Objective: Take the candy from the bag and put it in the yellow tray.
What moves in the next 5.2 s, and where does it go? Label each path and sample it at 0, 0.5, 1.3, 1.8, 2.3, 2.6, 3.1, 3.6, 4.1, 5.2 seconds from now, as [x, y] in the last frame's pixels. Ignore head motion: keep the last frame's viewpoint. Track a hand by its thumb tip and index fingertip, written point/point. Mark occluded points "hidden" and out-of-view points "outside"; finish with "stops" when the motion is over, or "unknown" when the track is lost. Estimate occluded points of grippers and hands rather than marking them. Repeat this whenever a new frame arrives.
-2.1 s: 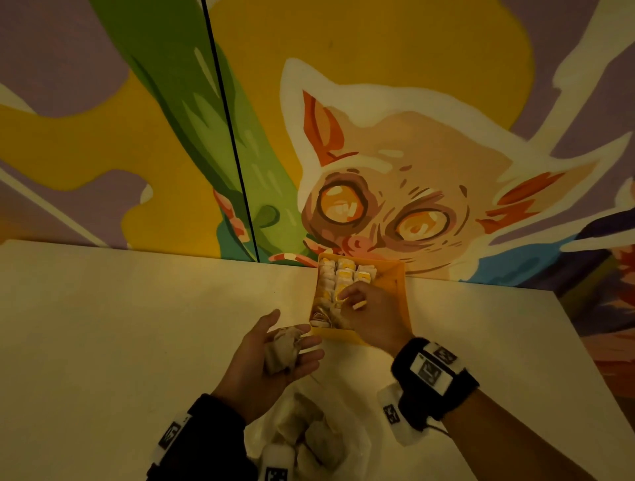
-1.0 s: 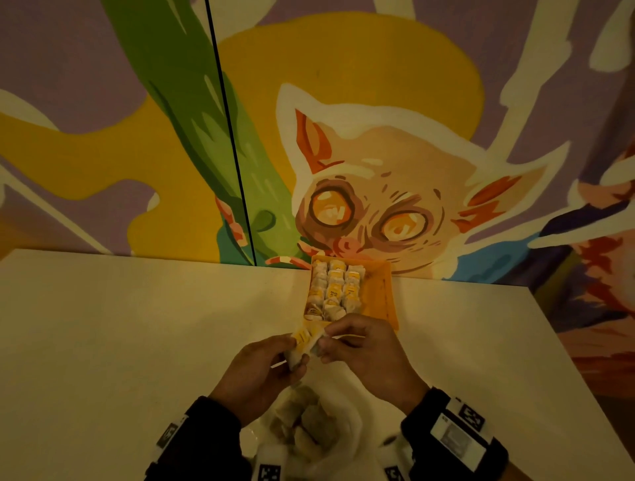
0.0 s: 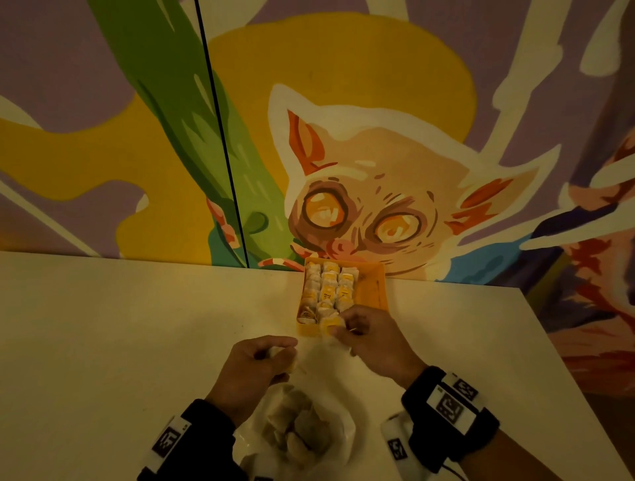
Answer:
white candy packet with yellow label: [332, 323] [351, 312] [346, 309] stops
white candy packet with yellow label: [278, 353] [277, 334] [275, 326] [287, 347] [299, 351] [307, 352] [355, 309] [346, 313] [344, 311] [347, 327]
left hand: [293, 349]/[298, 342] [289, 334]/[294, 326] [281, 326]/[288, 319] [283, 336]/[299, 334] [290, 351]/[300, 345] [300, 361]/[309, 361] [289, 377]/[299, 373] [285, 393]/[296, 391] [306, 420]/[310, 398] [304, 452]/[306, 407]
right hand: [331, 327]/[335, 325] [363, 311]/[352, 303] [346, 310]/[347, 301] [303, 317]/[307, 317] [300, 343]/[310, 342] [305, 345]/[307, 340] [359, 302]/[356, 300] [347, 313]/[349, 306] [347, 303]/[346, 296] [337, 420]/[337, 410]

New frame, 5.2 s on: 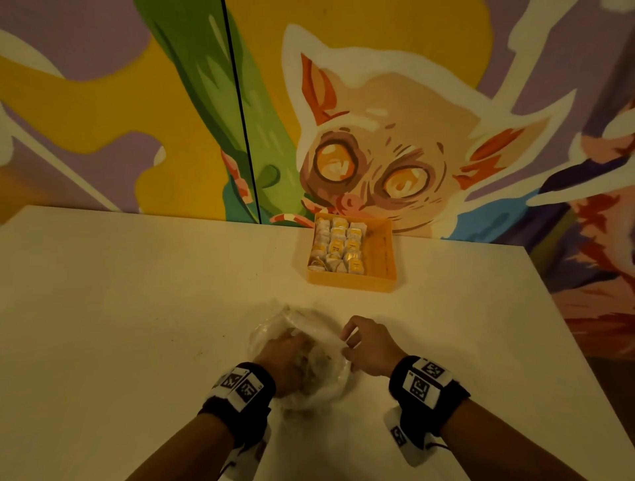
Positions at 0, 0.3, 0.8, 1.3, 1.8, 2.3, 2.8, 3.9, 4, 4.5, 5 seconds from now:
clear plastic bag: [306, 359] [307, 359] [308, 373] stops
white candy packet with yellow label: hidden hidden [296, 345] [301, 336] [314, 341] [298, 350] [304, 322] [362, 263] [367, 261] [355, 265] [354, 263]
white candy packet with yellow label: hidden hidden hidden hidden hidden hidden hidden [296, 327] [298, 324] [301, 315] [302, 318]
left hand: [315, 375]/[316, 341] [324, 376]/[327, 362] [302, 332]/[304, 326] [295, 314]/[302, 306] [281, 332]/[289, 328] [298, 316]/[310, 331] [307, 317]/[315, 314] [303, 318]/[303, 328] [304, 316]/[305, 325] [308, 307]/[307, 317] [310, 311]/[309, 322]
right hand: [345, 349]/[345, 341] [346, 350]/[346, 341] [339, 341]/[340, 333] [292, 339]/[296, 324] [310, 343]/[307, 337] [309, 347]/[298, 342] [309, 316]/[309, 303] [364, 255]/[368, 255] [366, 253]/[368, 253] [356, 267]/[353, 266] [354, 259]/[358, 256]

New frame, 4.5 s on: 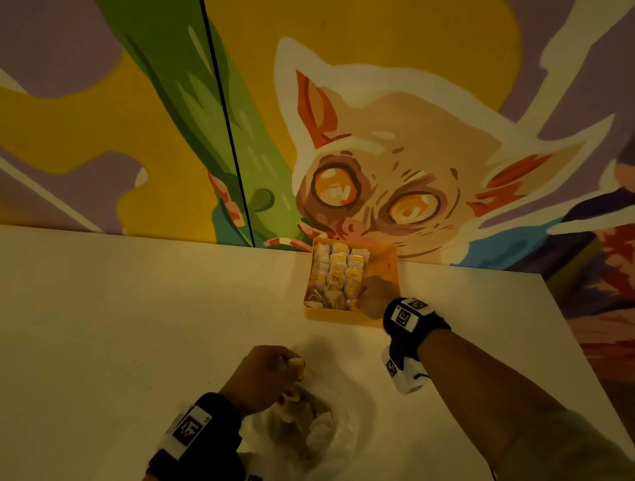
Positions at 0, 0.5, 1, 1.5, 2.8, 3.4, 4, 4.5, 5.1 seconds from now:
white candy packet with yellow label: [295, 368] [296, 373] [294, 361] [285, 365] [305, 407] [308, 381] [305, 370] [314, 350] [299, 456]
white candy packet: hidden hidden [273, 354] [261, 356] [245, 378] [266, 382] [260, 381] [275, 386] [260, 396]
left hand: [302, 359]/[302, 370] [304, 365]/[304, 377] [302, 356]/[305, 362] [292, 356]/[296, 366] [273, 385]/[280, 374] [302, 389]/[302, 385] [281, 406]/[292, 377] [304, 389]/[312, 395] [292, 428]/[288, 419]
right hand: [357, 302]/[355, 300] [355, 294]/[360, 289] [299, 336]/[290, 349] [291, 410]/[286, 406] [299, 373]/[290, 375] [307, 375]/[308, 341] [300, 362]/[298, 365] [309, 346]/[307, 348] [299, 468]/[294, 442]

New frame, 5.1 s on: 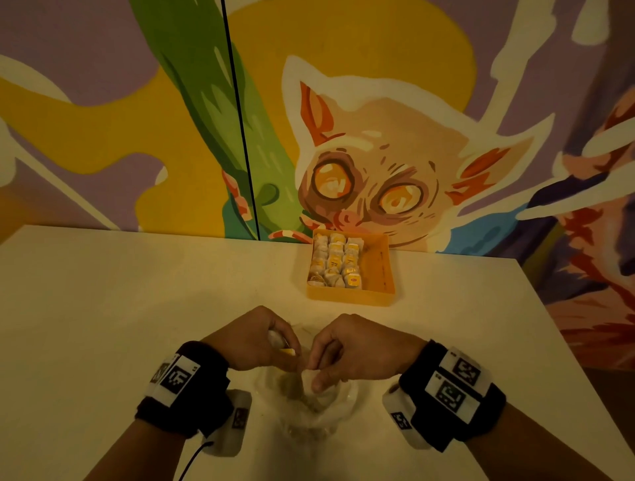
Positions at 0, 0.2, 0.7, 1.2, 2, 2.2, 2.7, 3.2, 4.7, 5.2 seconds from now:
white candy packet with yellow label: [312, 380] [309, 376] [311, 325] [311, 329] [325, 307] [342, 286] [356, 278] [350, 281] hidden hidden
white candy packet: [277, 339] [272, 330] [279, 323] [283, 323] [295, 318] [294, 310] [285, 297] [293, 299] [330, 279] [325, 268]
left hand: [304, 363]/[301, 357] [310, 348]/[299, 349] [304, 325]/[306, 328] [312, 332]/[308, 335] [320, 321]/[318, 324] [311, 311]/[315, 307] [292, 289]/[291, 283] [300, 292]/[305, 292] [293, 309]/[296, 304] [299, 307]/[303, 304]
right hand: [312, 387]/[307, 371] [306, 385]/[301, 350] [320, 319]/[310, 321] [307, 317]/[303, 321] [322, 304]/[324, 295] [340, 285]/[342, 276] [357, 275]/[355, 273] [354, 290]/[352, 280] [335, 280]/[340, 275] [331, 271]/[326, 267]

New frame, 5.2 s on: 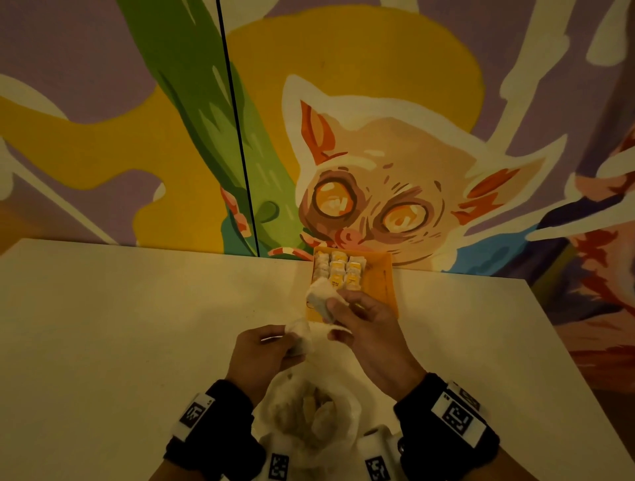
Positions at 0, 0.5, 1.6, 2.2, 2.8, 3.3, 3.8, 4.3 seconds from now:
white candy packet: [323, 299] [316, 322] [337, 298] [377, 253] [371, 268] [369, 264] [368, 262] [373, 268]
left hand: [296, 337]/[300, 333] [304, 322]/[317, 315] [336, 306]/[332, 288] [323, 312]/[325, 293] [322, 311]/[324, 291] [323, 309]/[324, 290] [313, 308]/[315, 288] [312, 399]/[312, 395]
right hand: [330, 302]/[325, 296] [319, 319]/[322, 323] [334, 299]/[334, 292] [376, 249]/[378, 246] [373, 258]/[376, 254] [376, 256]/[372, 241] [369, 266]/[365, 264] [334, 326]/[329, 326]

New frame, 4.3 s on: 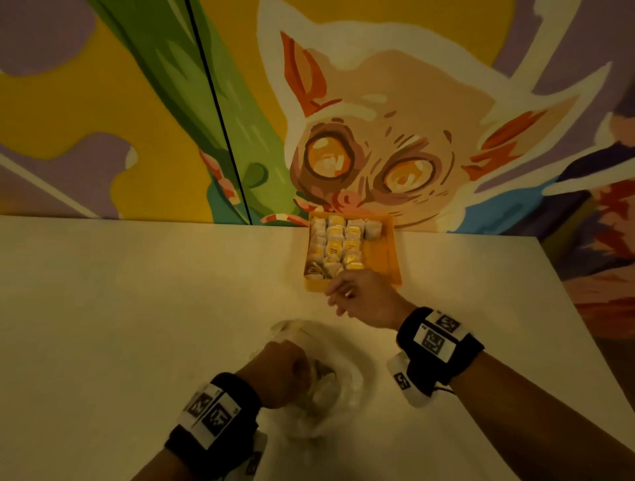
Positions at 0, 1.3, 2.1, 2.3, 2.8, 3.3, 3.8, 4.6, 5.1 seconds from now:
clear plastic bag: [317, 379] [305, 378] [315, 384] stops
white candy packet: hidden [297, 371] [306, 361] [310, 362] [311, 371] [311, 349] [314, 330] [373, 240] [369, 241]
left hand: [311, 374]/[312, 368] [280, 366]/[256, 383] [321, 383]/[307, 377] [324, 386]/[311, 379] [318, 377]/[321, 351] [317, 354]/[326, 355] [319, 346]/[321, 329] [318, 302]/[308, 263] [319, 299]/[312, 260]
right hand: [332, 298]/[327, 299] [312, 379]/[317, 373] [313, 354]/[307, 363] [310, 346]/[302, 362] [314, 358]/[310, 361] [320, 333]/[321, 322] [319, 321]/[320, 320] [381, 234]/[378, 232] [374, 232]/[373, 227]

